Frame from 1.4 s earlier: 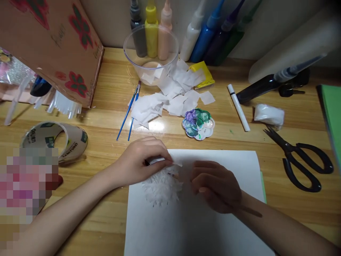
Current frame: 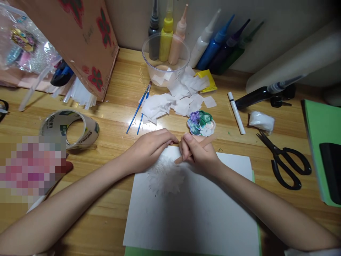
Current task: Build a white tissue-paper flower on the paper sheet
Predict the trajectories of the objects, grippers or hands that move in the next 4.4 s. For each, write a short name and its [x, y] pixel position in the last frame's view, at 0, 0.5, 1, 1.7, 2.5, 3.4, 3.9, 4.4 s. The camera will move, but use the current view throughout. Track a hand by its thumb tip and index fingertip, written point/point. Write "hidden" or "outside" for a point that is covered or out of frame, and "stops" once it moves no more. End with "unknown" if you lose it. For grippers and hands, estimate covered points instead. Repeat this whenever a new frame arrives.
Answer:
wooden pencil: [195, 150] [194, 152] [197, 151] [198, 149] [241, 172] [332, 215] [309, 212] [271, 211]
white paper sheet with tissue flower: [191, 201] [191, 201] [191, 201] [191, 201] [191, 201] hidden hidden [192, 173]
left hand: [171, 142]/[178, 145] [171, 143]/[177, 145] [172, 143]/[176, 146] [172, 142]/[177, 146] [156, 131]/[163, 135] unknown
right hand: [184, 134]/[186, 160] [189, 133]/[186, 158] [194, 131]/[189, 158] [192, 129]/[188, 156] [245, 154]/[230, 173] outside/[327, 211] [323, 195]/[306, 207] [266, 200]/[253, 206]

